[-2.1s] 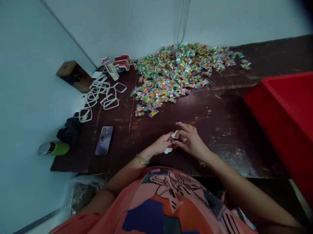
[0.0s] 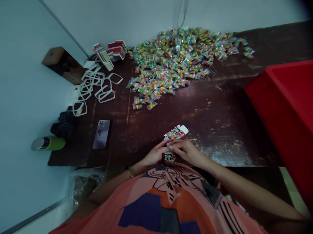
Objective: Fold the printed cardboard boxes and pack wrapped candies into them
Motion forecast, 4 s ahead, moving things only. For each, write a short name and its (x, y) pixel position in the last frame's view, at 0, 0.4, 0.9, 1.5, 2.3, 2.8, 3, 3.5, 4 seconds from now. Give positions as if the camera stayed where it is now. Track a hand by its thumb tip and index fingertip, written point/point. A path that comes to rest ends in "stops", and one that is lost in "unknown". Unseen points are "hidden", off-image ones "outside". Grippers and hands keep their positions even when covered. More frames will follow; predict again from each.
small colorful printed box: (169, 156) (168, 155) (147, 154) (160, 137) (163, 142) (163, 139) (166, 141) (224, 173) hidden
small colorful printed box: (176, 133) (176, 133) (176, 133) (176, 133) (176, 133) (176, 133) (177, 133) (178, 134) (169, 134)
left hand: (170, 150)/(173, 140) (169, 157)/(172, 141) (145, 159)/(145, 153) (165, 145)/(165, 134) (162, 139)/(169, 140) (165, 138)/(170, 137) (166, 140)/(172, 136) (178, 139)/(174, 132) (172, 145)/(174, 139)
right hand: (170, 149)/(168, 154) (174, 155)/(165, 156) (149, 124)/(145, 120) (163, 129)/(162, 129) (167, 142)/(163, 135) (168, 140)/(160, 138) (171, 134)/(164, 133) (216, 161)/(209, 157) (173, 139)/(172, 127)

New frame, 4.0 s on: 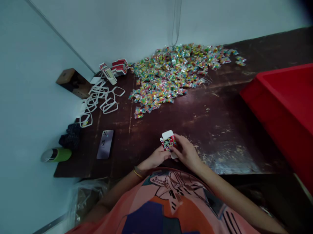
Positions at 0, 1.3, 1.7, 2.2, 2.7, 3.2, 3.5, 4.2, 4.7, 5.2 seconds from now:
small colorful printed box: (169, 142) (167, 156) (167, 159) (167, 164) (163, 163) (159, 161) (150, 166) (165, 145) (167, 145) (171, 149)
wrapped candy: hidden hidden hidden hidden hidden hidden hidden (184, 132) (169, 140) hidden
left hand: (173, 153)/(175, 147) (171, 157)/(165, 145) (171, 165)/(165, 150) (166, 156)/(170, 154) (162, 160)/(168, 154) (159, 158)/(162, 149) (148, 169)/(151, 161) (167, 148)/(168, 142) (173, 152)/(172, 146) (170, 148)/(176, 146)
right hand: (172, 147)/(171, 135) (174, 153)/(174, 148) (172, 154)/(171, 154) (170, 156)/(167, 156) (164, 155)/(161, 156) (164, 144)/(160, 141) (170, 109)/(167, 106) (180, 134)/(180, 133) (171, 142)/(168, 141) (172, 148)/(169, 146)

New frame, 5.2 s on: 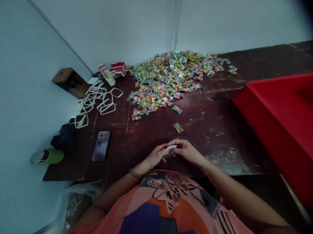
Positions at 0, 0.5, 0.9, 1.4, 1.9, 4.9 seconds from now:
small colorful printed box: (170, 151) (167, 154) (179, 156) hidden hidden hidden
stack of flat red box blanks: (109, 77) (109, 77) (109, 77) hidden hidden (173, 144)
stack of flat red box blanks: (103, 69) (103, 69) (103, 69) hidden hidden (161, 150)
left hand: (169, 150)/(174, 148) (166, 154)/(172, 148) (175, 154)/(179, 146) (186, 164)/(192, 158) (189, 166)/(193, 161) (156, 150)/(156, 137)
right hand: (170, 150)/(168, 148) (173, 148)/(166, 145) (187, 149)/(180, 145) (275, 216)/(271, 212) (238, 191)/(239, 186) unknown

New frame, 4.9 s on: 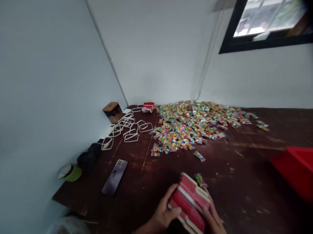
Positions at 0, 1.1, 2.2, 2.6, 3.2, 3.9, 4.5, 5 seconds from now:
stack of flat red box blanks: (197, 201) (211, 215) (206, 214) (203, 213) (205, 214) (198, 215) (206, 229) (193, 208)
stack of flat red box blanks: (183, 207) (199, 206) (195, 215) (191, 213) (193, 213) (184, 213) (189, 217) (178, 207)
white paper band: (188, 198) (195, 201) (191, 200) (187, 200) (190, 201) (183, 212) (182, 208) (181, 205)
left hand: (177, 204)/(177, 184) (192, 198)/(188, 183) (186, 204)/(189, 206) (186, 205)/(186, 203) unknown

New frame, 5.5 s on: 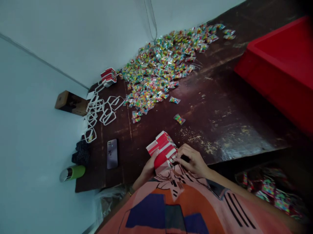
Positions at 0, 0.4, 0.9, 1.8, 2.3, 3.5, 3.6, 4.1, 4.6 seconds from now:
stack of flat red box blanks: (168, 147) (170, 148) (171, 148) (182, 144) (183, 143) (189, 157) (190, 157) (190, 156) (193, 164)
stack of flat red box blanks: (156, 155) (158, 156) (159, 156) (166, 150) (168, 147) (174, 152) (174, 151) (173, 151) (175, 155)
white paper band: (164, 148) (164, 150) (166, 153) (177, 160) (176, 155) (180, 160) (179, 160) (179, 159) (179, 165)
left hand: (159, 150)/(166, 149) (158, 147)/(167, 148) (163, 154)/(167, 150) (173, 159)/(170, 144) (173, 150)/(169, 137) (177, 150)/(176, 142) (177, 150)/(175, 142) (174, 148)/(171, 143) (176, 153)/(172, 147)
right hand: (177, 161)/(178, 159) (174, 165)/(169, 144) (177, 161)/(173, 142) (179, 152)/(177, 136) (178, 144)/(177, 135) (191, 158)/(185, 152) (192, 166)/(184, 152) (192, 166)/(186, 150) (193, 173)/(187, 160)

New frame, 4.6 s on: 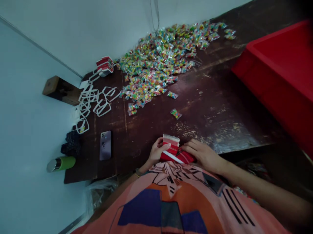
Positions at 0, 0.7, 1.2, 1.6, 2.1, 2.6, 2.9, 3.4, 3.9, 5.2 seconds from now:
stack of flat red box blanks: (186, 156) (162, 130) (159, 130) (170, 130) (189, 126) (210, 117) (207, 127) (206, 134) (220, 119) (218, 113)
stack of flat red box blanks: (170, 148) (147, 135) (145, 134) (144, 131) (146, 131) (144, 130) (144, 130) (144, 129) (144, 130) (155, 142)
white paper band: (173, 157) (153, 137) (153, 138) (152, 142) (149, 142) (150, 141) (150, 141) (150, 141) (149, 141) (155, 144)
left hand: (170, 145)/(167, 140) (143, 129)/(144, 129) (150, 130)/(135, 121) (148, 137)/(139, 123) (145, 133)/(138, 122) (144, 132)/(137, 121) (144, 132)/(137, 121) (145, 131)/(137, 121) (144, 132)/(137, 121) (157, 149)/(147, 133)
right hand: (186, 164)/(181, 152) (164, 136)/(165, 127) (161, 137)/(163, 125) (170, 134)/(172, 125) (200, 132)/(192, 126) (208, 127)/(215, 114) (211, 128)/(215, 124) (212, 131)/(215, 119) (198, 132)/(206, 117) (155, 139)/(156, 132)

